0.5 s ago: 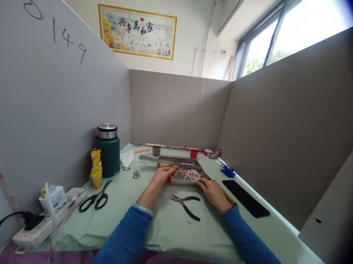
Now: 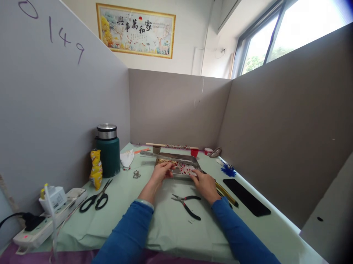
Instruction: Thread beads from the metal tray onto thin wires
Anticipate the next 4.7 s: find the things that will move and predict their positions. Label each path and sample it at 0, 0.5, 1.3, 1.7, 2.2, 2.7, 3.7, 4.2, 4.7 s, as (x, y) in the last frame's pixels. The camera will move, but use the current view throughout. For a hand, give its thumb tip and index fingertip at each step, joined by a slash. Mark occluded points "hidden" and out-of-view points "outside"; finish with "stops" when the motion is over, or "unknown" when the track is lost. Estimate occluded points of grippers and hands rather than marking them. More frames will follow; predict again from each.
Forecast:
thin wire with bead: hidden hidden (172, 183) (174, 183) (176, 183) (176, 180) (182, 171) stops
left hand: (174, 163)/(175, 165) (170, 160)/(170, 161) (178, 164)/(179, 164) (174, 163)/(175, 163) (170, 159)/(174, 160) (181, 169)/(185, 170) (182, 168)/(182, 170) (185, 173)/(183, 178) (186, 178)/(186, 184)
right hand: (191, 174)/(191, 174) (189, 182)/(187, 186) (173, 184)/(172, 186) (174, 184)/(174, 189) (177, 183)/(176, 188) (177, 183)/(174, 188) (185, 172)/(183, 175) (184, 175)/(182, 171) (187, 175)/(183, 170)

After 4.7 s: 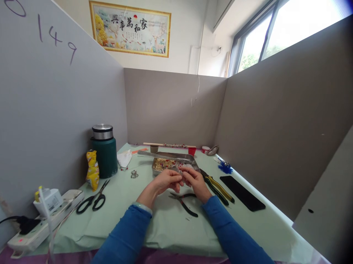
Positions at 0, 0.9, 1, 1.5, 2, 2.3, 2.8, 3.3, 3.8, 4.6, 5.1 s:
left hand: (183, 177)/(183, 182) (184, 185)/(182, 187) (184, 184)/(181, 186) (182, 172)/(182, 172) (179, 171)/(179, 172) (179, 173)/(179, 173) (179, 171)/(177, 171) (177, 170)/(175, 170) (175, 168)/(173, 169) (175, 166)/(172, 167) (180, 170)/(177, 172)
right hand: (183, 173)/(180, 169) (181, 176)/(185, 179) (181, 175)/(185, 179) (178, 178)/(181, 181) (178, 179)/(177, 181) (177, 180)/(176, 181) (178, 178)/(179, 179) (177, 178)/(180, 177) (180, 174)/(181, 176) (179, 175)/(182, 173) (180, 173)/(183, 172)

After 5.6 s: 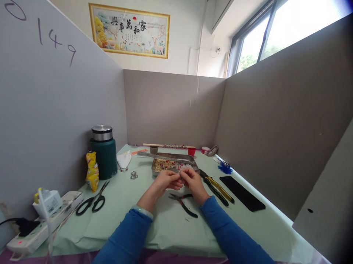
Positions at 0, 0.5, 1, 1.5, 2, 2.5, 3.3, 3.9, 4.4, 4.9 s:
thin wire with bead: (179, 174) (178, 172) (179, 172) (180, 173) (178, 173) (178, 173) (178, 173) (181, 183) (182, 181) (185, 175)
left hand: (182, 175)/(181, 179) (179, 171)/(178, 173) (179, 173)/(178, 174) (180, 174)/(178, 172) (180, 170)/(178, 173) (179, 171)/(178, 174) (179, 171)/(177, 175) (175, 175)/(173, 178) (174, 170)/(172, 175) (169, 178)/(167, 186)
right hand: (181, 172)/(182, 175) (180, 172)/(180, 175) (182, 171)/(182, 173) (182, 171)/(183, 173) (180, 173)/(180, 175) (179, 173)/(180, 177) (181, 171)/(180, 173) (182, 184)/(183, 185) (184, 182)/(184, 183) (185, 178)/(187, 181)

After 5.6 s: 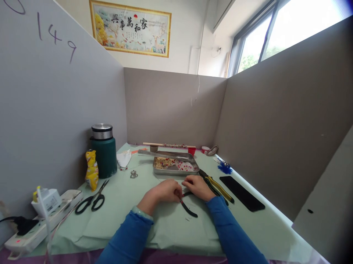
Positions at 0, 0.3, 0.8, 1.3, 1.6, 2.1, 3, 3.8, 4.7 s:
small black pliers: (185, 202) (185, 202) (185, 202) (185, 202) (185, 202) (185, 202) (197, 183) (183, 177) (185, 178)
thin wire with bead: (183, 183) (183, 181) (185, 173) (183, 175) (182, 175) (178, 171) (175, 170) stops
left hand: (179, 200)/(182, 200) (178, 189)/(180, 189) (181, 184)/(179, 183) (184, 178)/(180, 181) (183, 177)/(181, 180) (177, 171)/(178, 171) (175, 169)/(173, 173) (178, 168)/(176, 170) (177, 170)/(178, 170)
right hand: (184, 182)/(186, 186) (184, 181)/(187, 186) (188, 171)/(186, 173) (184, 173)/(184, 177) (184, 173)/(185, 177) (186, 177)/(188, 180) (196, 175)/(187, 180) (183, 179)/(178, 176) (183, 179)/(179, 178)

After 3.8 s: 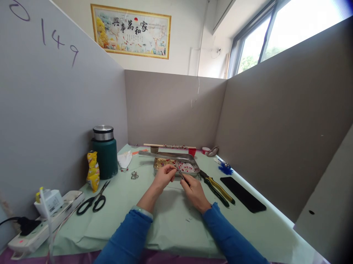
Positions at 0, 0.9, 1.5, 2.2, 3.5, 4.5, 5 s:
left hand: (178, 169)/(177, 171) (177, 171)/(178, 171) (173, 168)/(175, 170) (175, 172)/(177, 175) (170, 167)/(170, 171) (173, 166)/(172, 166) (173, 168)/(174, 169)
right hand: (183, 180)/(178, 177) (183, 180)/(179, 179) (186, 180)/(184, 184) (184, 183)/(182, 186) stops

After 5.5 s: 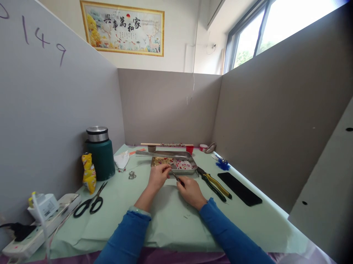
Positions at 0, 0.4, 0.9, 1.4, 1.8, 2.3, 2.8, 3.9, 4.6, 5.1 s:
right hand: (179, 182)/(179, 185) (179, 183)/(179, 185) (178, 185)/(178, 186) (179, 181)/(177, 183) (179, 182)/(177, 184) (179, 182)/(178, 184) (180, 182)/(179, 183) (179, 183)/(180, 184) (179, 181)/(178, 178) (179, 181)/(177, 175)

